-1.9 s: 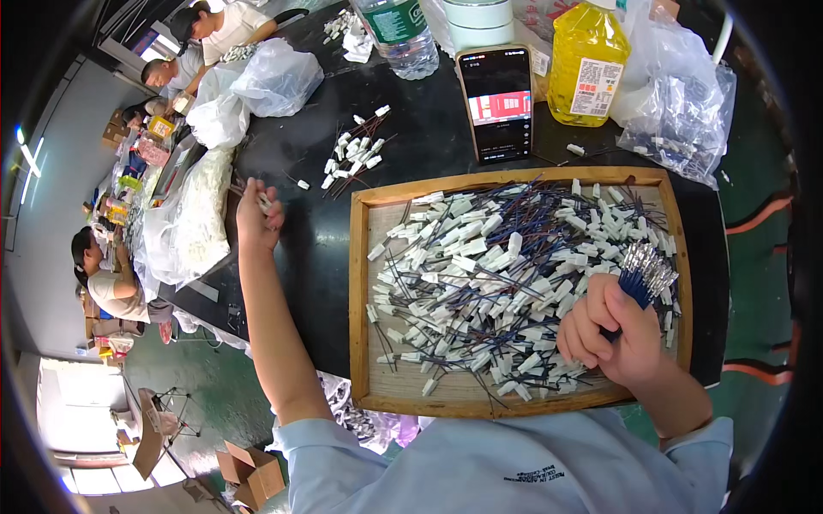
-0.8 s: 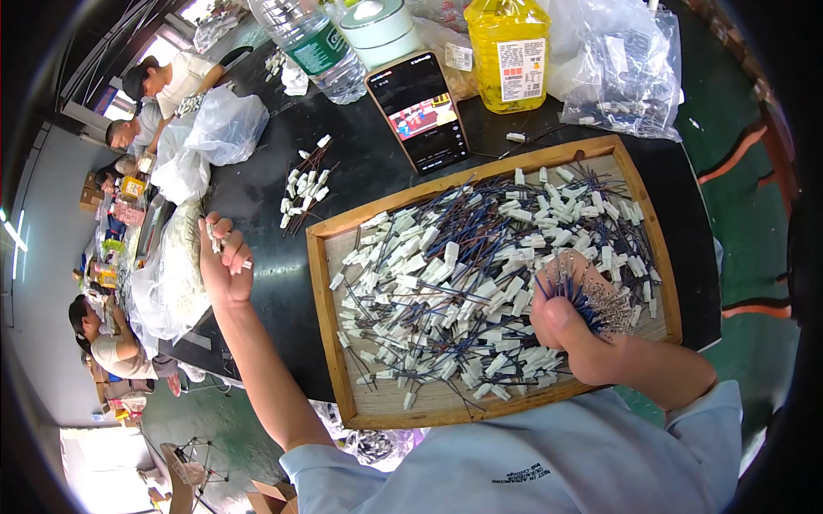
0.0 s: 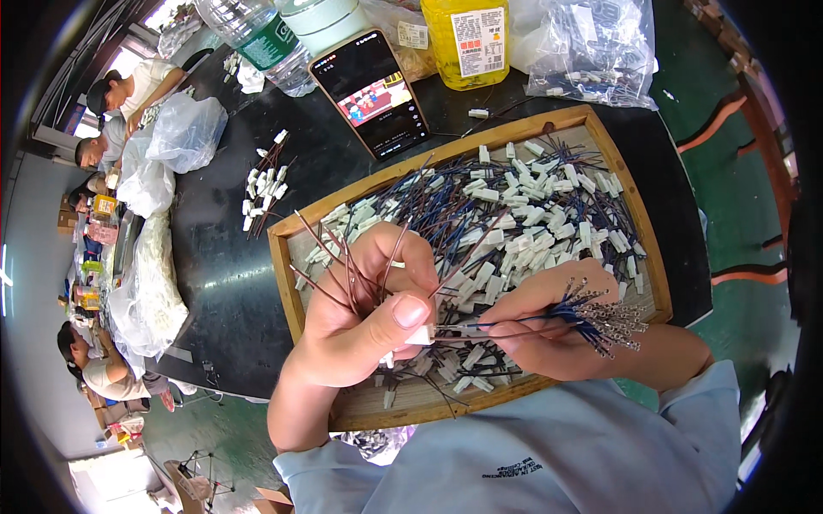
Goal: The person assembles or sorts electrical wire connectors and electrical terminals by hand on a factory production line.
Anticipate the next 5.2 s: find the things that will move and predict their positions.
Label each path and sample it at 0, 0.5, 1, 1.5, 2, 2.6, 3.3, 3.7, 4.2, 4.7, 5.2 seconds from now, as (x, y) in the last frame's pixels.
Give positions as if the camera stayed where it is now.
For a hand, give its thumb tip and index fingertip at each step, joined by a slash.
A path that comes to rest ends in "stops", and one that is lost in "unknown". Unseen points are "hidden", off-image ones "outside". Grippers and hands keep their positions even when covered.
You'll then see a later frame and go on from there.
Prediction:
bundle of blue wires with metal terminals: (585, 315) (570, 333) (574, 307) (568, 291) (566, 290) (541, 310) (572, 275) (592, 251) (567, 299) (501, 335) (569, 312)
bunch of white connectors with brown wires: (379, 302) (401, 314) (311, 274) (356, 280) (382, 343) (404, 367) (338, 311) (312, 256) (271, 242) (327, 263) (360, 247)
left hand: (413, 307)/(421, 275) (453, 336)/(445, 309) (318, 242)/(352, 257) (390, 272)/(422, 250) (447, 322)/(458, 288) (459, 332)/(474, 299) (324, 270)/(365, 281) (288, 216)/(300, 229) (257, 215)/(270, 211) (291, 205)/(327, 221) (336, 196)/(386, 207)
right hand: (498, 346)/(487, 327) (490, 355)/(482, 328) (498, 327)/(507, 310) (505, 305)/(506, 296) (497, 319)/(492, 305) (483, 335)/(480, 336) (504, 296)/(494, 263) (558, 248)/(535, 242) (511, 316)/(508, 291) (458, 369)/(457, 336) (495, 341)/(492, 326)

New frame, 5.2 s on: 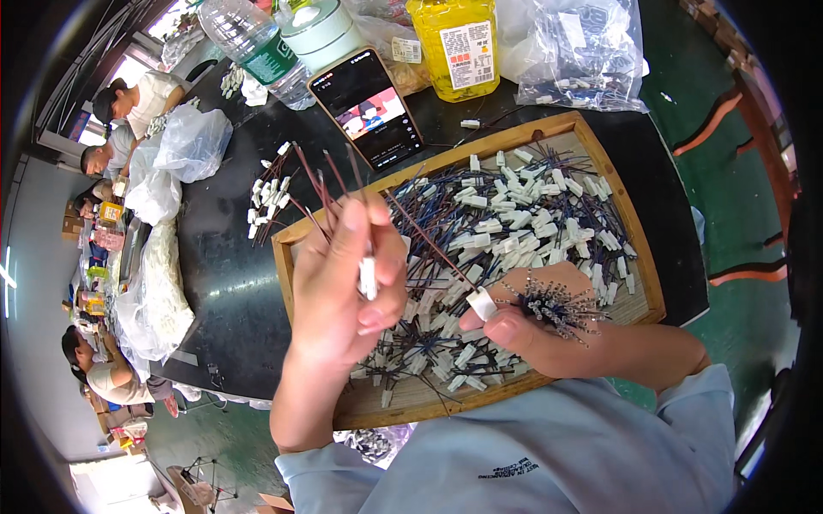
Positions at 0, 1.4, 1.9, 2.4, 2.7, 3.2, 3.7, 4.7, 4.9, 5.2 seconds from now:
bundle of blue wires with metal terminals: (550, 308) (569, 296) (539, 313) (574, 284) (564, 249) (554, 307) (547, 309) (559, 246) (551, 275) (561, 284)
bunch of white connectors with brown wires: (354, 251) (379, 284) (430, 333) (360, 303) (314, 251) (402, 283) (411, 295) (332, 243) (351, 259) (392, 283)
left hand: (332, 205)/(376, 214) (408, 279)/(426, 290) (473, 308)/(458, 301) (386, 279)/(388, 281) (302, 215)/(337, 239) (418, 288)/(423, 291) (448, 313)/(438, 306) (331, 207)/(365, 213) (378, 244)/(420, 231) (426, 274)/(461, 246)
right hand: (479, 337)/(478, 323) (490, 317)/(491, 303) (484, 331)/(478, 311) (493, 297)/(495, 284) (511, 271)/(511, 236) (486, 332)/(491, 312) (482, 339)/(486, 319) (523, 261)/(516, 245) (497, 288)/(493, 274) (493, 306)/(493, 291)

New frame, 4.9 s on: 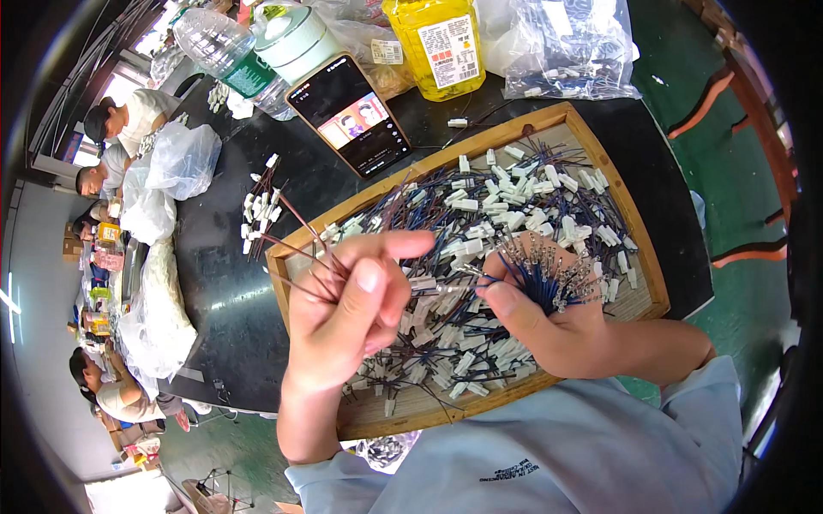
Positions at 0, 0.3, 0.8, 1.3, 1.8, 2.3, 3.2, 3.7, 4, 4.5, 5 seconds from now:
bundle of blue wires with metal terminals: (547, 280) (558, 289) (555, 297) (544, 279) (555, 265) (535, 282) (540, 327) (489, 409) (499, 411) (515, 354) (548, 321)
bunch of white connectors with brown wires: (338, 276) (382, 298) (444, 353) (399, 334) (356, 295) (332, 304) (300, 266) (451, 322) (450, 323) (326, 258) (336, 273)
left hand: (363, 260)/(408, 243) (414, 289)/(452, 254) (467, 316)/(475, 267) (431, 297)/(426, 280) (366, 256)/(369, 255) (357, 264)/(339, 302) (272, 221)/(301, 278) (422, 263)/(456, 295) (429, 283)/(478, 309) (290, 223)/(331, 227) (307, 245)/(353, 235)
right hand: (491, 297)/(486, 282) (488, 315)/(487, 300) (484, 327)/(492, 316) (482, 301)/(469, 292) (492, 287)/(494, 288) (477, 300)/(481, 291) (486, 350)/(485, 337) (474, 404)/(463, 390) (475, 403)/(465, 389) (473, 374)/(465, 339) (485, 337)/(475, 318)

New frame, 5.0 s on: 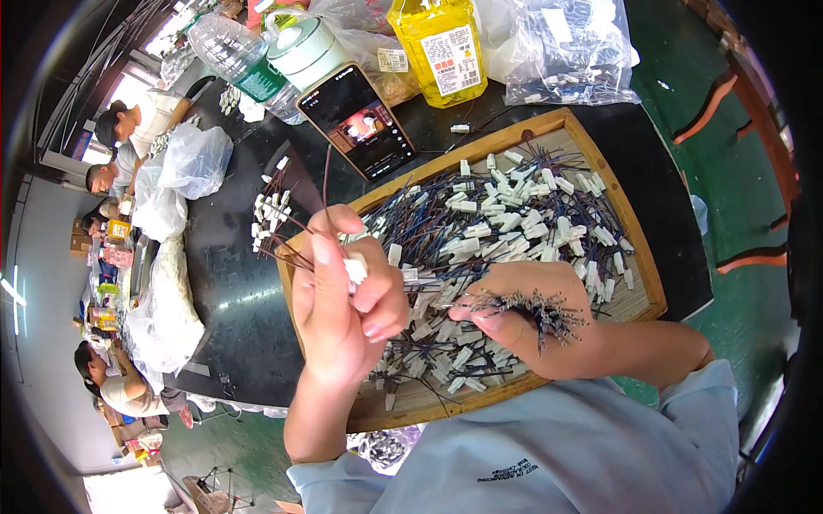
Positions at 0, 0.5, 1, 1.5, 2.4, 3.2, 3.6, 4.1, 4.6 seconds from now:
bundle of blue wires with metal terminals: (538, 314) (559, 332) (551, 335) (504, 362) (553, 254) (569, 297) (540, 287) (566, 247) (547, 281)
bunch of white connectors with brown wires: (339, 265) (386, 304) (393, 306) (403, 317) (319, 244) (406, 312) (396, 306) (329, 251) (380, 289)
left hand: (313, 239)/(355, 231) (411, 299)/(402, 277) (426, 308)/(413, 281) (442, 325)/(434, 303) (302, 223)/(354, 232) (424, 315)/(439, 289) (419, 303)/(431, 281) (335, 228)/(347, 229) (389, 280)/(401, 225)
right hand: (477, 328)/(468, 310) (490, 344)/(484, 324) (490, 349)/(488, 325) (480, 362)/(471, 341) (504, 254)/(508, 231) (492, 317)/(497, 307) (476, 305)/(479, 298) (506, 260)/(504, 233) (489, 297)/(487, 281)

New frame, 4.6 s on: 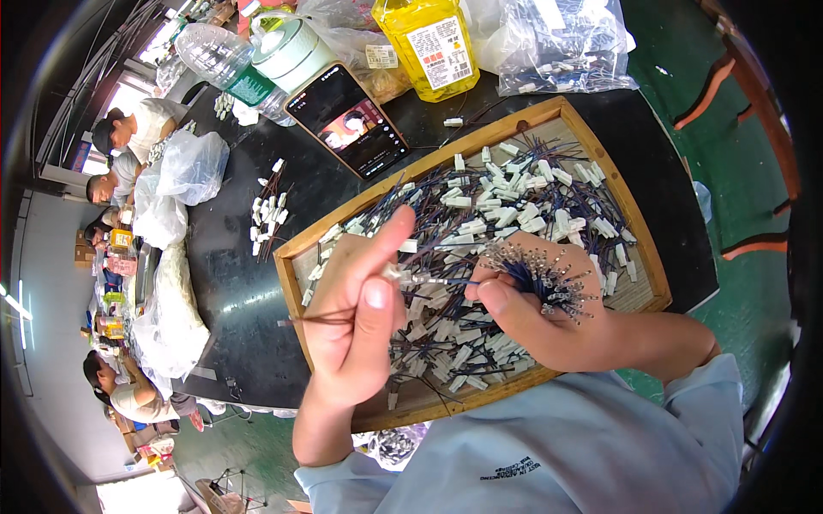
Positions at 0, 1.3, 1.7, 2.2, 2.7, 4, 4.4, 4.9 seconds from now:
bundle of blue wires with metal terminals: (543, 280) (563, 274) (563, 278) (572, 274) (548, 293) (573, 277) (556, 294) (537, 309)
bunch of white connectors with brown wires: (372, 293) (421, 314) (385, 335) (371, 336) (372, 340) (396, 293) (438, 301) (439, 311)
left hand: (380, 284)/(391, 227) (445, 305)/(445, 245) (437, 315)/(438, 298) (425, 312)/(427, 297) (438, 316)/(435, 295) (403, 281)/(404, 265) (428, 299)/(443, 261) (428, 306)/(439, 281)
right hand: (482, 298)/(481, 281) (491, 304)/(486, 308) (489, 308)/(480, 312) (494, 306)/(476, 310) (486, 319)/(467, 319) (489, 302)/(488, 254) (493, 305)/(476, 276) (477, 329)/(470, 300)

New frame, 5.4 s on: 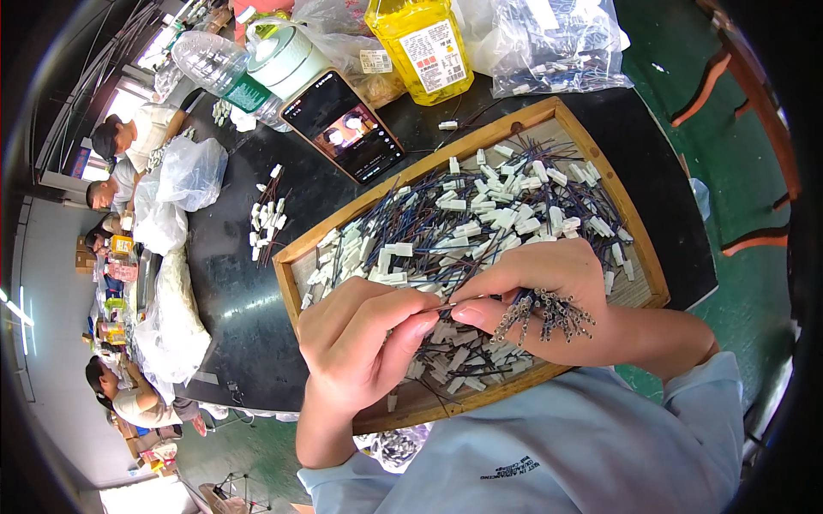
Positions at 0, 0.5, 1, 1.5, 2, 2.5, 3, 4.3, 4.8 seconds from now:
bundle of blue wires with metal terminals: (543, 312) (533, 313) (520, 322) (578, 259) (593, 242) (552, 326) (554, 300) (560, 257) (557, 252)
bunch of white connectors with brown wires: (433, 311) (431, 306) (437, 310) (392, 307) (385, 276) (364, 270) (403, 296) (386, 293) (348, 235)
left hand: (433, 310)/(421, 301) (423, 306)/(419, 293) (436, 315)/(433, 286) (443, 325)/(414, 259) (384, 309)/(358, 247) (347, 290)/(339, 237) (379, 317)/(384, 272) (377, 309)/(364, 274) (351, 256)/(329, 233)
right hand: (479, 328)/(468, 298) (480, 322)/(466, 295) (474, 331)/(465, 303) (487, 294)/(481, 279) (505, 248)/(502, 251) (488, 334)/(491, 284) (486, 315)/(486, 285) (481, 276)/(478, 256) (503, 270)/(510, 231)

